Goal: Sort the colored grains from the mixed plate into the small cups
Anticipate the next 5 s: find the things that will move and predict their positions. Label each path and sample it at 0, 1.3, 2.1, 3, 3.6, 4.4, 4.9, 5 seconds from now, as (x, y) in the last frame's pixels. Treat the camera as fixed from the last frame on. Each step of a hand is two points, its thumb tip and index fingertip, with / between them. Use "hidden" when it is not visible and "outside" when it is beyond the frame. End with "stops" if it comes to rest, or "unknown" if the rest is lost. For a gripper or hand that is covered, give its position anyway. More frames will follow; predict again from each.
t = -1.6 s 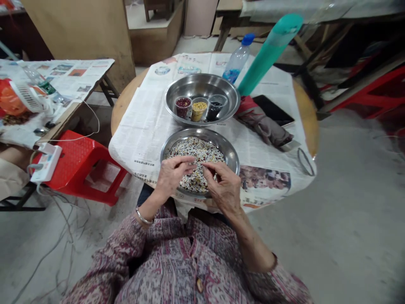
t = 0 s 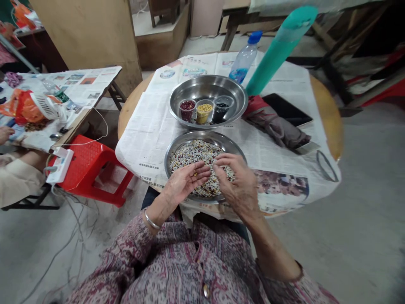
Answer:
left hand: (198, 165)/(205, 164) (195, 172)/(200, 160) (195, 184)/(211, 176) (206, 81)/(221, 83) (210, 137)/(213, 135) (200, 176)/(205, 172) (200, 173)/(201, 176) (200, 173)/(201, 176)
right hand: (215, 167)/(213, 166) (209, 154)/(208, 155) (196, 103)/(190, 102) (225, 180)/(219, 170) (227, 180)/(218, 179) (229, 181)/(220, 183) stops

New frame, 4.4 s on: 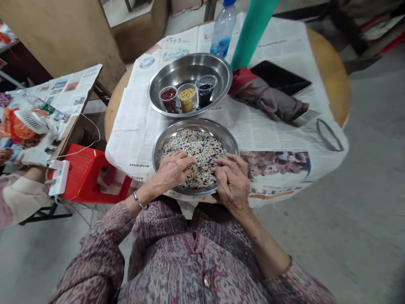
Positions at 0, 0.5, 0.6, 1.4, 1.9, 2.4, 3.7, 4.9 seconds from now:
left hand: (190, 169)/(195, 164) (191, 166)/(192, 168) (191, 166)/(192, 169) (192, 172)/(196, 170) (190, 170)/(196, 173) (187, 167)/(191, 168) (185, 168)/(187, 171) (185, 157)/(191, 161)
right hand: (219, 170)/(210, 173) (219, 170)/(210, 173) (219, 170)/(210, 174) (219, 170)/(209, 174) (219, 170)/(209, 173) (219, 170)/(209, 174) (206, 170)/(202, 168) (196, 167)/(192, 166)

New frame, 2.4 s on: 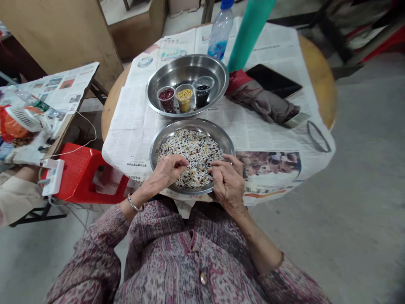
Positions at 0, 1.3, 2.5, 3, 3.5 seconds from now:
left hand: (184, 166)/(188, 168) (183, 167)/(184, 170) (183, 156)/(189, 160) (184, 161)/(190, 161) (179, 168)/(179, 162)
right hand: (215, 170)/(206, 173) (203, 170)/(199, 167) (193, 167)/(190, 166) (205, 169)/(202, 168) (199, 179)/(195, 179)

